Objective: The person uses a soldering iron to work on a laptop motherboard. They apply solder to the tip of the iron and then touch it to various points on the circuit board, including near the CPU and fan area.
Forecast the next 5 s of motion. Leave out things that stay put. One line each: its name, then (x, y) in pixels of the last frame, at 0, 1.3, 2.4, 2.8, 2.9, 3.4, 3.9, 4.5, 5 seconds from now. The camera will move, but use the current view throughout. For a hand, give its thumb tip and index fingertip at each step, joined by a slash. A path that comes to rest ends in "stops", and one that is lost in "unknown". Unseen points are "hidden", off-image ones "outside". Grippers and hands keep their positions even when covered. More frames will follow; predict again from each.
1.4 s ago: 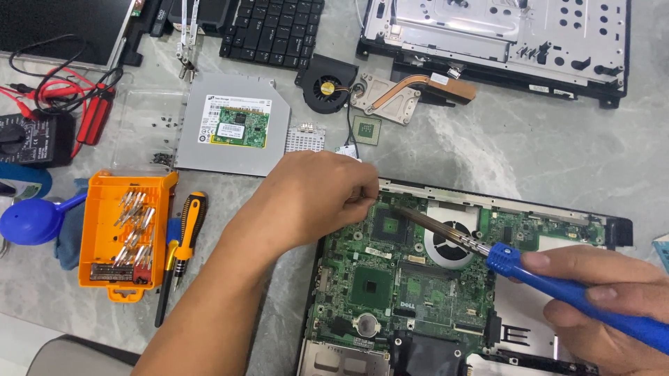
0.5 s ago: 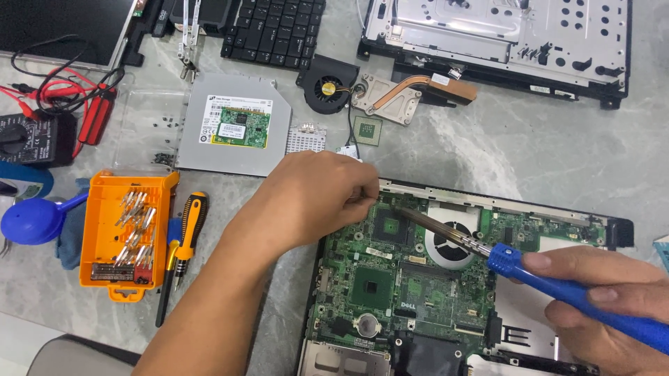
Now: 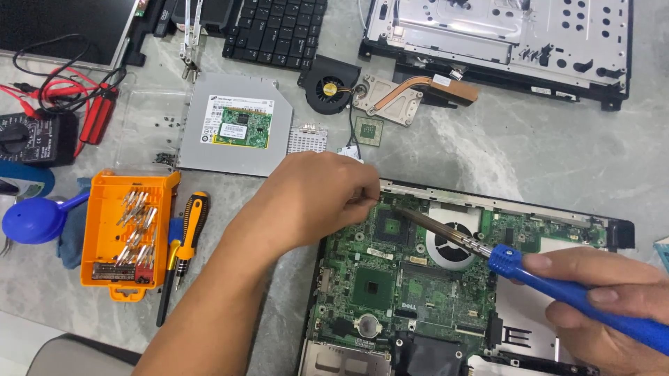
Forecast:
right hand: (566, 317)/(539, 261) (552, 320)/(538, 263) (549, 319)/(536, 262) (559, 316)/(540, 262) (548, 311)/(541, 281) (567, 325)/(543, 259) (546, 301)/(538, 262) (551, 326)/(536, 258) (554, 319)/(542, 260)

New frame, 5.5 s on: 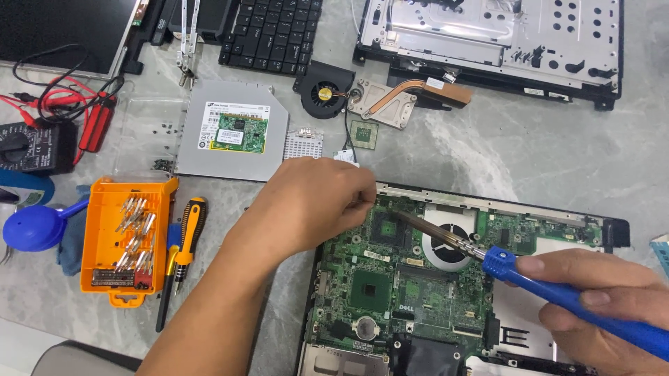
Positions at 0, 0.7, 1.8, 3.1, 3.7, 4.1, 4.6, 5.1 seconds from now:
blue soldering iron: (501, 264) (501, 264) (495, 260) (497, 264) (494, 259) (504, 255) (532, 262) (535, 265)
left hand: (355, 204)/(357, 208) (353, 205)/(357, 211) (355, 203)/(359, 210) (360, 205)/(361, 206) (359, 204)/(362, 209) (361, 210)/(364, 208) (371, 212)/(377, 213) (370, 211)/(375, 207)
right hand: (539, 305)/(533, 278) (536, 305)/(533, 286) (562, 328)/(555, 277) (545, 313)/(583, 293) (541, 310)/(571, 287) (553, 297)/(588, 285) (554, 284)/(592, 281) (562, 287)/(599, 282)

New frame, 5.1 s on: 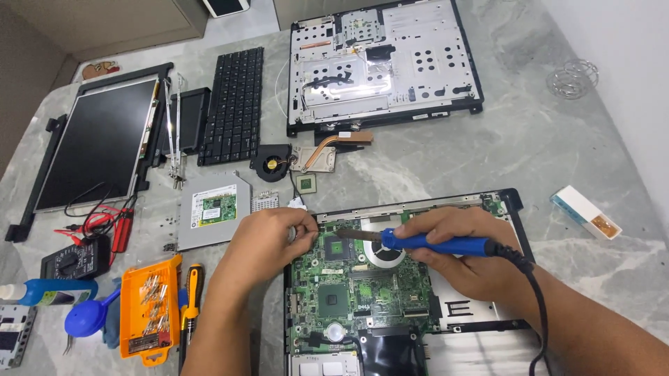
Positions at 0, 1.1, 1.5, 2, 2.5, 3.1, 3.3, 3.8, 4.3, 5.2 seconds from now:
blue soldering iron: (392, 239) (392, 232) (393, 233) (397, 232) (411, 214) (412, 211) (409, 211) stops
right hand: (416, 249)/(432, 237) (421, 234)/(434, 223) (424, 235)/(439, 221) (429, 235)/(440, 220) (440, 205)/(455, 195) (437, 195)/(451, 192) (435, 198)/(446, 192) (434, 198)/(445, 193) stops

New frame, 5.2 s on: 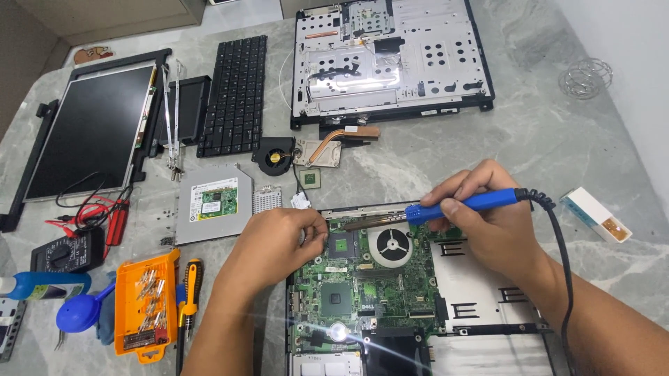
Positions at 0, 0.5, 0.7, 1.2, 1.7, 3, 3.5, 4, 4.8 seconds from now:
blue soldering iron: (417, 214) (416, 215) (417, 214) (416, 215) (418, 214) (417, 213) (418, 213) (419, 213) (496, 204)
right hand: (444, 199)/(457, 196) (443, 203)/(454, 198) (443, 200)/(455, 197) (444, 202)/(456, 199) (445, 199)/(456, 196) (447, 199)/(457, 197) (447, 199)/(457, 197) (447, 198)/(457, 196) (550, 200)/(575, 186)

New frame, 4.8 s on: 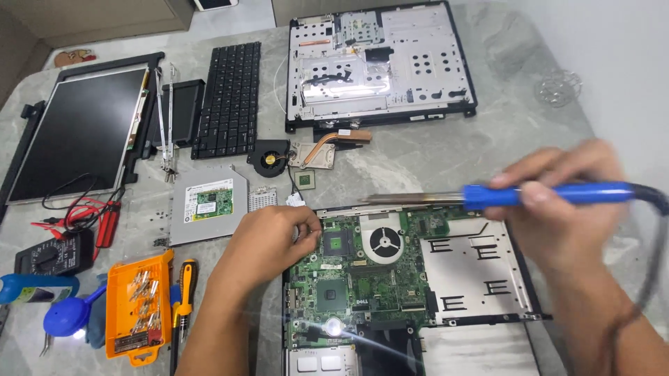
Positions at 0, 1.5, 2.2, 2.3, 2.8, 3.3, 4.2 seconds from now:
blue soldering iron: (479, 197) outside outside outside outside outside outside
right hand: (526, 192)/(547, 180) outside outside outside outside outside outside

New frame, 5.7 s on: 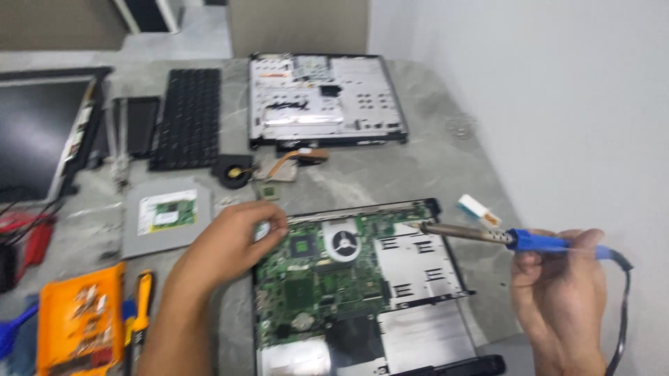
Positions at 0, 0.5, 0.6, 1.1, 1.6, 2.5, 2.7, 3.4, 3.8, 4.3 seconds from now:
blue soldering iron: (522, 240) (393, 204) (392, 206) (389, 219) (375, 223) (370, 224) stops
left hand: (283, 229)/(284, 233) (273, 229)/(274, 233) (275, 231)/(276, 234) (272, 239)/(274, 241) (275, 234)/(276, 239) (276, 235)/(277, 238) (276, 235)/(278, 239) (278, 235)/(280, 238) stops
right hand: (598, 231)/(560, 241) (423, 190)/(430, 191) (421, 190)/(430, 189) (412, 207)/(423, 206) (395, 211)/(409, 210) (391, 213)/(404, 212) (391, 212)/(404, 212) (389, 214)/(401, 215) (389, 213)/(401, 214) (384, 215)/(394, 217)

